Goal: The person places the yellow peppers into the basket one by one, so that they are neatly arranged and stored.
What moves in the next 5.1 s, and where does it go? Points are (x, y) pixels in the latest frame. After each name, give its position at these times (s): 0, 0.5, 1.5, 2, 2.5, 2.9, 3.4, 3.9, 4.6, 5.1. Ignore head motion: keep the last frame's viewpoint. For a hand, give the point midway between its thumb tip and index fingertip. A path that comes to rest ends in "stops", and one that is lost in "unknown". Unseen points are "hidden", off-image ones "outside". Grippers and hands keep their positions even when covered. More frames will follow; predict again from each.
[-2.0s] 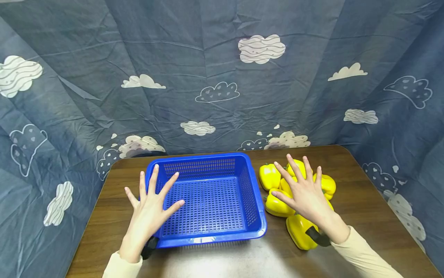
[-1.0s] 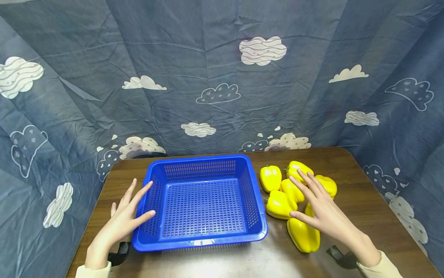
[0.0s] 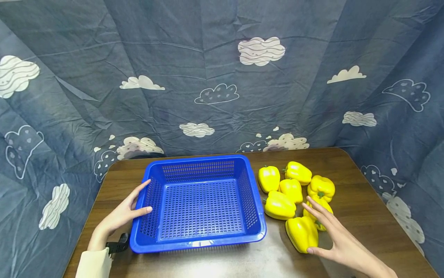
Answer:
yellow bell pepper: (302, 234) (302, 234) (302, 234) (301, 235) (303, 226) (287, 214) (266, 202) (243, 192) (215, 183) (200, 183)
right hand: (310, 227) (314, 235) (310, 232) (310, 234) (312, 226) (298, 213) (277, 200) (254, 190) (226, 181) (211, 182)

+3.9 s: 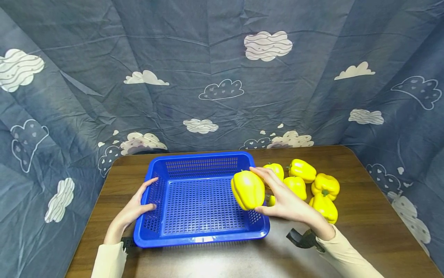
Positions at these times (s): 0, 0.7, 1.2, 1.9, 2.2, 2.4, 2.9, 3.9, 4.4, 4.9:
yellow bell pepper: (248, 190) (219, 180) (204, 180) (189, 179) (183, 181) (181, 181) (176, 182) (171, 186) stops
right hand: (259, 188) (230, 178) (214, 178) (200, 177) (194, 179) (191, 179) (186, 180) (181, 185) (182, 182) (188, 173)

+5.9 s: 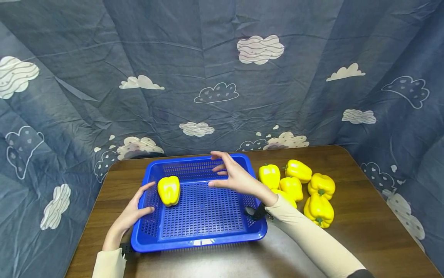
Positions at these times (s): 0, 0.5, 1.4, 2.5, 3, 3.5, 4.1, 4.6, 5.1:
yellow bell pepper: (287, 200) (287, 200) (287, 200) (280, 208) (277, 209) (277, 209) (277, 209) (277, 205) (279, 195)
right hand: (216, 167) (239, 169) (281, 184) (295, 201) (295, 208) (289, 209) (287, 208) (289, 206) (291, 195)

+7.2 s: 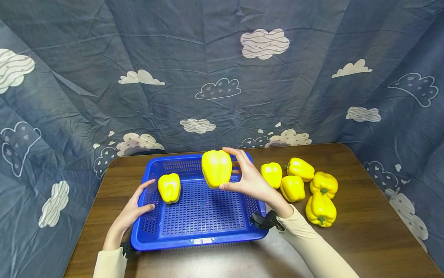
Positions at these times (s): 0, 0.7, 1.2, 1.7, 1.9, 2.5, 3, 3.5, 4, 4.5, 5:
yellow bell pepper: (216, 168) (198, 166) (193, 174) (189, 179) (189, 180) (191, 184) stops
right hand: (227, 167) (208, 165) (203, 173) (199, 178) (199, 179) (201, 183) (201, 184) (202, 183) (207, 173) (216, 171) (232, 168)

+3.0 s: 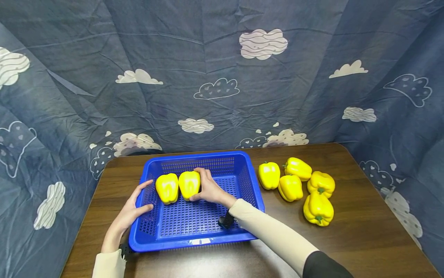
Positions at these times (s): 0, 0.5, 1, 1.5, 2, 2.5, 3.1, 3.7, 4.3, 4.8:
right hand: (199, 184) (200, 183) (206, 173) (215, 171) (231, 168) (248, 166) (273, 172) (291, 178) (294, 184) (299, 185)

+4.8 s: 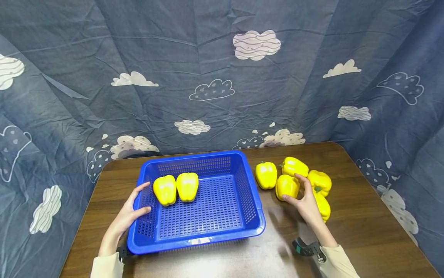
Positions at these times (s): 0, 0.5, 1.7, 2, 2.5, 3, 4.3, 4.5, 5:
yellow bell pepper: (287, 188) (287, 187) (287, 185) (285, 181) (275, 174) (255, 168) (219, 170) (215, 170) (210, 172)
right hand: (295, 184) (295, 186) (294, 183) (293, 179) (284, 172) (265, 166) (227, 168) (222, 168) (217, 170)

